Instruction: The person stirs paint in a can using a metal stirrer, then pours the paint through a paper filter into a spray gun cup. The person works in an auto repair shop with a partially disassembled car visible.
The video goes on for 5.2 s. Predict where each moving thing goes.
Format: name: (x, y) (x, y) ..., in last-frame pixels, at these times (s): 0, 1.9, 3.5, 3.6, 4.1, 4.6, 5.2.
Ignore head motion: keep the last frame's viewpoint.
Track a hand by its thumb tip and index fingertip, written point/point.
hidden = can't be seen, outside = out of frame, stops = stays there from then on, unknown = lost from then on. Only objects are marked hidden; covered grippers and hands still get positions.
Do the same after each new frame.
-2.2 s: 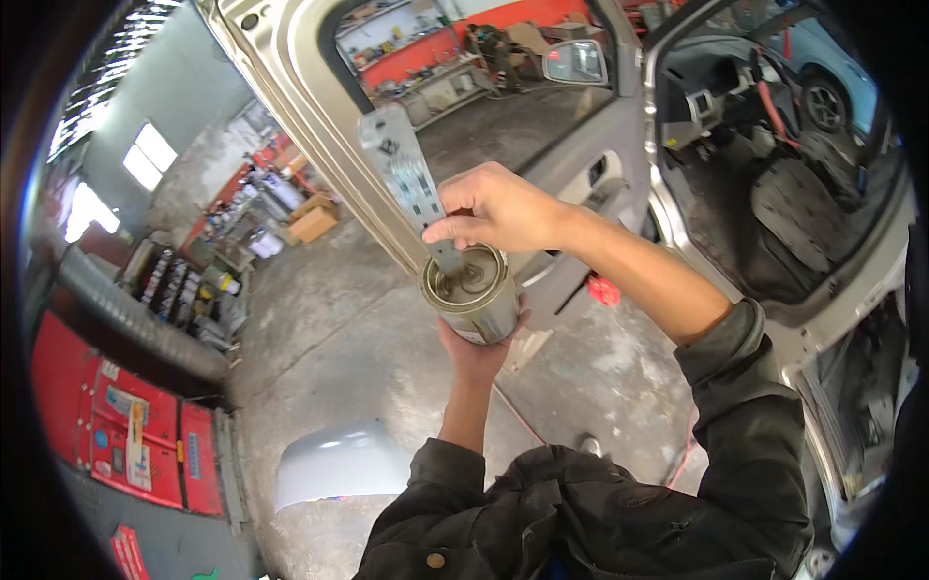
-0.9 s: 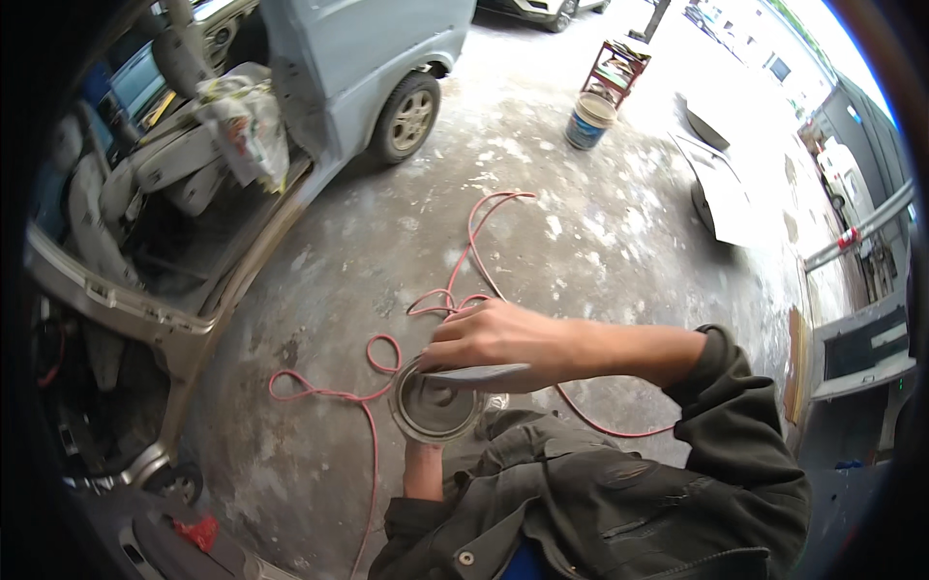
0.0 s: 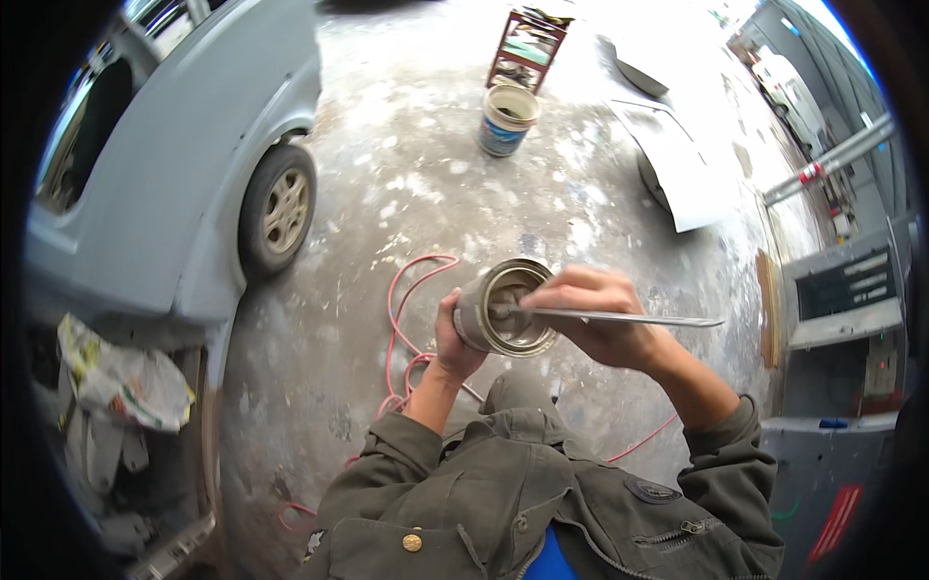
open metal paint can: (508, 307) outside outside outside (232, 15) (205, 64) (195, 94)
slotted metal stirring stick: (610, 315) outside outside outside outside (172, 29) (142, 81)
left hand: (454, 288)/(498, 278) outside outside outside (244, 5)/(226, 21) (215, 55)/(195, 73) (209, 79)/(190, 103)
right hand: (541, 322)/(531, 303) outside outside outside outside (184, 26)/(182, 33) (138, 81)/(142, 82)

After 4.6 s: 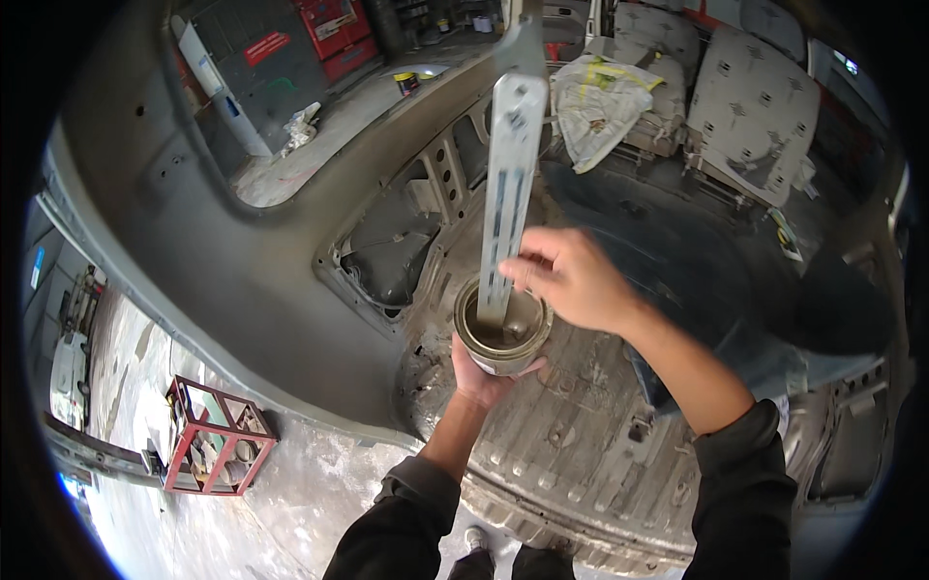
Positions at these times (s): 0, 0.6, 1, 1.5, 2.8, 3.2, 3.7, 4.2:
open metal paint can: (502, 328) (488, 238) (450, 242) (394, 261) (430, 330) (451, 457) outside outside
slotted metal stirring stick: (507, 203) (527, 132) (486, 133) (425, 143) (371, 246) (396, 453) outside hidden
left hand: (465, 315)/(519, 304) (458, 244)/(498, 230) (425, 252)/(461, 234) (372, 277)/(405, 253) (396, 331)/(445, 305) (408, 448)/(459, 426) outside outside
right hand: (503, 269)/(518, 274) (532, 124)/(526, 133) (498, 113)/(496, 123) (437, 121)/(437, 131) (414, 288)/(431, 282) (429, 500)/(442, 485) outside unknown

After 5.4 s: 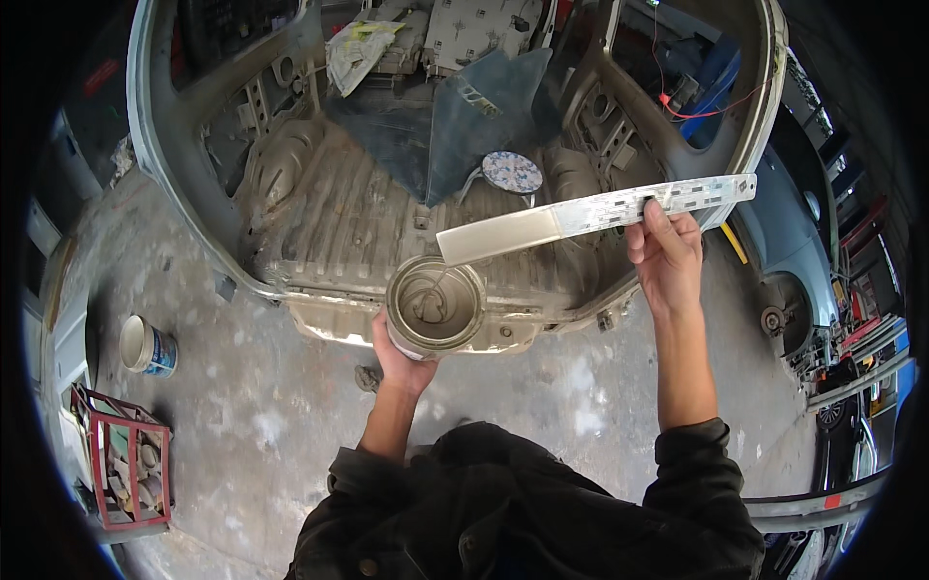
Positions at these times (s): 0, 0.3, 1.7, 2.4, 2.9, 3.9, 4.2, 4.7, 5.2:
open metal paint can: (434, 307) (428, 295) (418, 312) (408, 321) (403, 323) (428, 329) (420, 327) (414, 323) (375, 329)
slotted metal stirring stick: (598, 213) (597, 198) (460, 237) (443, 244) (427, 252) (474, 277) (468, 270) (462, 266) (391, 261)
left hand: (377, 307)/(423, 287) (371, 295)/(418, 276) (363, 309)/(413, 291) (360, 324)/(406, 302) (362, 315)/(408, 300) (375, 321)/(426, 307) (370, 328)/(417, 309) (361, 323)/(409, 304) (324, 335)/(368, 310)
right hand: (654, 199)/(636, 206) (651, 185)/(634, 192) (436, 313)/(444, 303) (428, 294)/(438, 283) (440, 315)/(456, 309) (437, 334)/(438, 324) (454, 321)/(454, 302) (441, 333)/(437, 315) (367, 344)/(369, 329)

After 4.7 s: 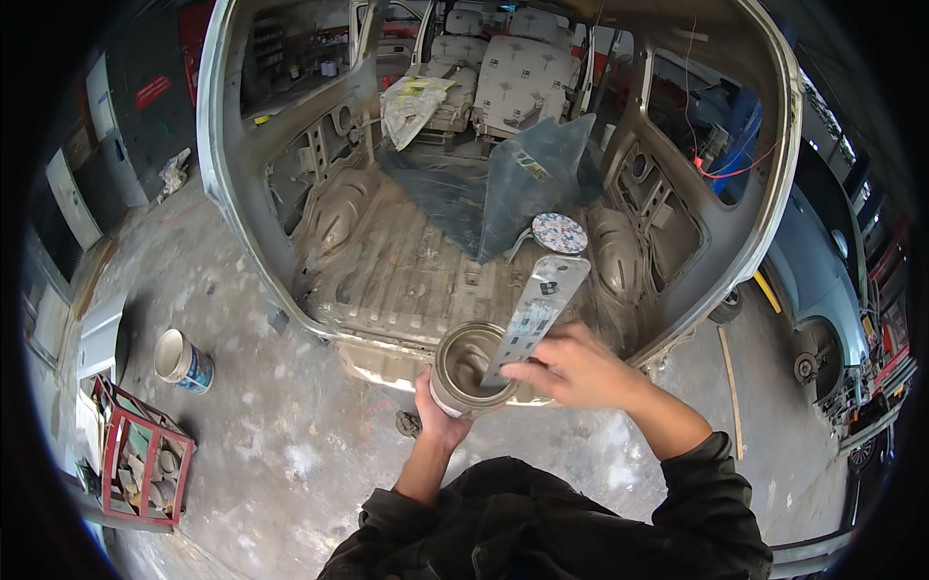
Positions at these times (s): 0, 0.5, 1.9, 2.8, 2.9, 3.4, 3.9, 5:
open metal paint can: (473, 370) (437, 373) (190, 337) (199, 218) (204, 209) (234, 171) (284, 120) (377, 66)
slotted metal stirring stick: (531, 319) (472, 311) (167, 247) (186, 162) (192, 152) (229, 119) (286, 78) (386, 39)
left hand: (424, 367)/(469, 353) (388, 374)/(431, 355) (166, 350)/(190, 328) (186, 221)/(204, 211) (191, 210)/(210, 202) (225, 171)/(238, 167) (274, 123)/(286, 120) (371, 65)/(380, 65)
right hand: (512, 375)/(507, 360) (446, 381)/(447, 369) (164, 241)/(169, 243) (175, 184)/(183, 187) (182, 172)/(188, 176) (223, 128)/(226, 133) (276, 91)/(279, 92) (381, 42)/(383, 45)

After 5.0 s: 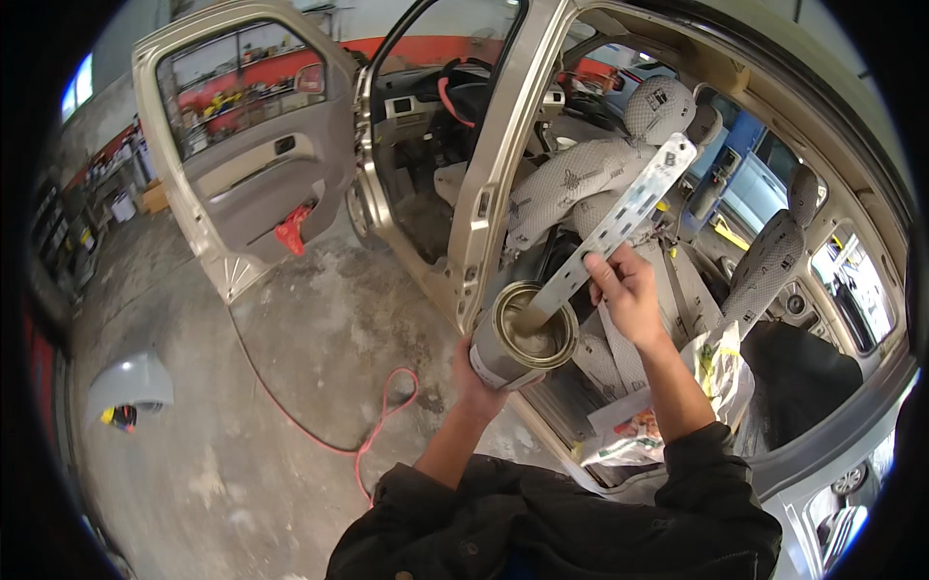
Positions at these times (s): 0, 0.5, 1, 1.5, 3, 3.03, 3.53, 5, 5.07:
open metal paint can: (524, 336) (511, 219) (514, 199) (504, 189) (197, 168) (195, 167) (187, 165) (181, 175) (182, 175)
slotted metal stirring stick: (605, 235) (567, 142) (576, 137) (570, 113) (194, 104) (192, 103) (186, 104) (167, 104) (167, 103)
left hand: (469, 332)/(510, 317) (474, 209)/(508, 210) (482, 186)/(515, 195) (481, 183)/(515, 189) (181, 181)/(201, 166) (179, 180)/(199, 165) (173, 177)/(191, 162) (173, 183)/(186, 168) (173, 184)/(185, 169)
right hand: (587, 259)/(586, 268) (550, 158)/(559, 178) (585, 126)/(582, 138) (584, 97)/(582, 109) (190, 122)/(191, 124) (189, 119)/(190, 122) (183, 109)/(183, 114) (166, 106)/(168, 109) (166, 106)/(168, 109)

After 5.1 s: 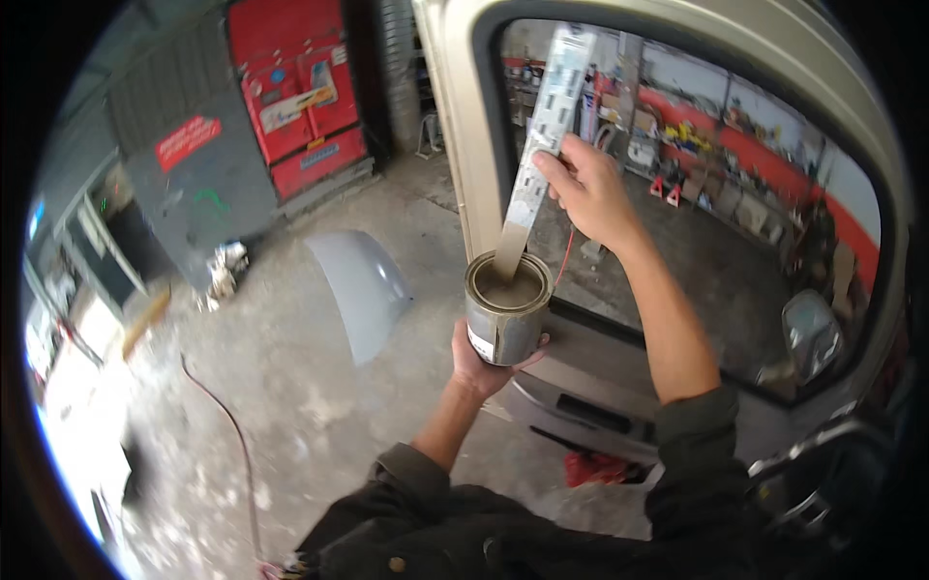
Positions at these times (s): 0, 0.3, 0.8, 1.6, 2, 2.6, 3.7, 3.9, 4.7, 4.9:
open metal paint can: (507, 306) (514, 301) (514, 300) (460, 336) (358, 302) (334, 313) outside outside hidden hidden
slotted metal stirring stick: (544, 149) (544, 150) (542, 148) (494, 231) (383, 216) (353, 224) outside outside hidden hidden
beige van front door: (617, 341) (617, 341) (617, 341) (617, 341) (629, 337) (644, 435) outside stops
left hand: (476, 310)/(522, 299) (477, 308)/(521, 295) (477, 307)/(520, 295) (422, 316)/(471, 323) (345, 289)/(380, 295) (327, 305)/(365, 312) outside outside unknown
right hand: (535, 158)/(541, 163) (537, 151)/(541, 159) (534, 157)/(539, 167) (454, 262)/(470, 264) (458, 230)/(484, 229) (376, 365)/(407, 372) outside unknown

